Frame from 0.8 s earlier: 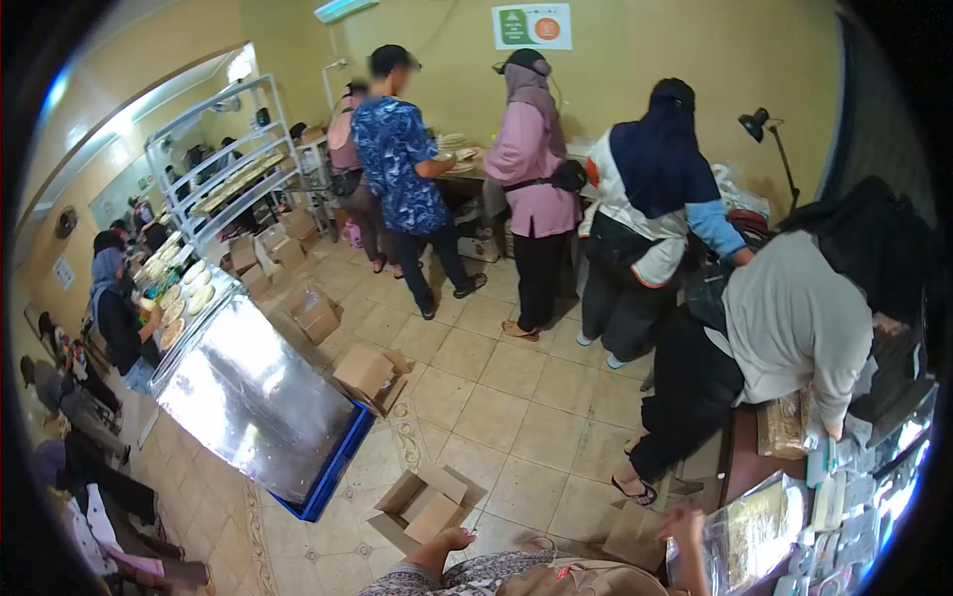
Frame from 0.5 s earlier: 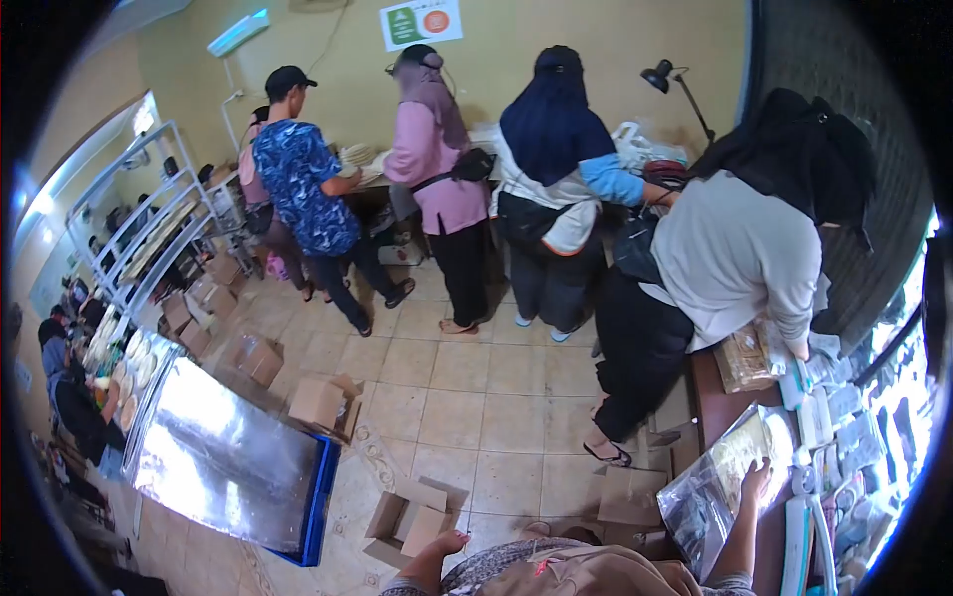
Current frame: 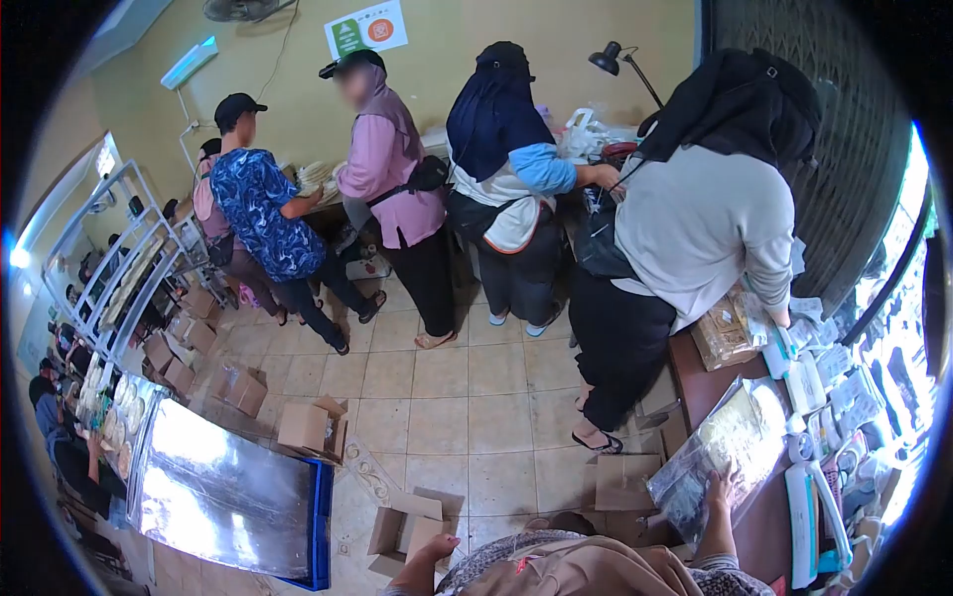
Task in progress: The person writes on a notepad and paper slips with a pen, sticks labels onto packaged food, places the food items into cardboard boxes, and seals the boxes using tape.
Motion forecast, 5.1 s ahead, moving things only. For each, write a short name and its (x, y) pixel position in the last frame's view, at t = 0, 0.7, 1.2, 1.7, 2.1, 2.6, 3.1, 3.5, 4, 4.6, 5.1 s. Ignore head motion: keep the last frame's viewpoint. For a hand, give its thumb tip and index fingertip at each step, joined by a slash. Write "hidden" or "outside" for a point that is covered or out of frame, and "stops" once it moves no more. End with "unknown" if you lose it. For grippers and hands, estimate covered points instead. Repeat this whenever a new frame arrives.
large clear bag of rectangular flatbread: (725, 451) (725, 455) (725, 455) (722, 456) (720, 445) (718, 443) (717, 463) (714, 451) (701, 444) (700, 439) (713, 475)
left hand: (461, 538)/(456, 543) (470, 533)/(464, 536) (468, 540)/(462, 541) (566, 486)/(556, 486) (650, 480)/(646, 481) (565, 541)/(551, 538) (500, 516)/(494, 521) (614, 470)/(610, 479) (569, 519)/(562, 506) (653, 475)/(650, 476) (682, 536)/(678, 542)
right hand: (714, 476)/(737, 461) (744, 500)/(764, 494) (741, 523)/(743, 533) (720, 503)/(728, 495) (740, 459)/(750, 437) (721, 493)/(735, 468) (716, 540)/(738, 531) (731, 536)/(728, 536) outside (724, 572)/(711, 580) (714, 549)/(694, 548)

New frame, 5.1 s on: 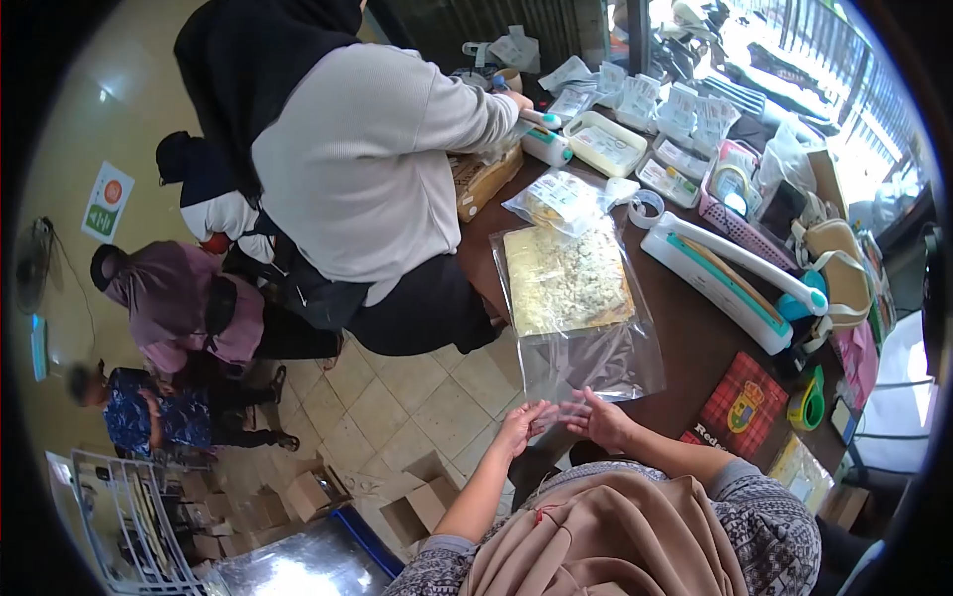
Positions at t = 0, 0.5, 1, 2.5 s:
large clear bag of rectangular flatbread: (572, 298) (581, 287) (580, 328) (557, 348)
left hand: (535, 398)/(544, 402) (537, 357)/(577, 348) (548, 351)/(583, 339) (521, 361)/(528, 365)
right hand: (585, 391)/(567, 398) (591, 354)/(581, 360) (604, 356)/(596, 365) (828, 180)/(832, 157)

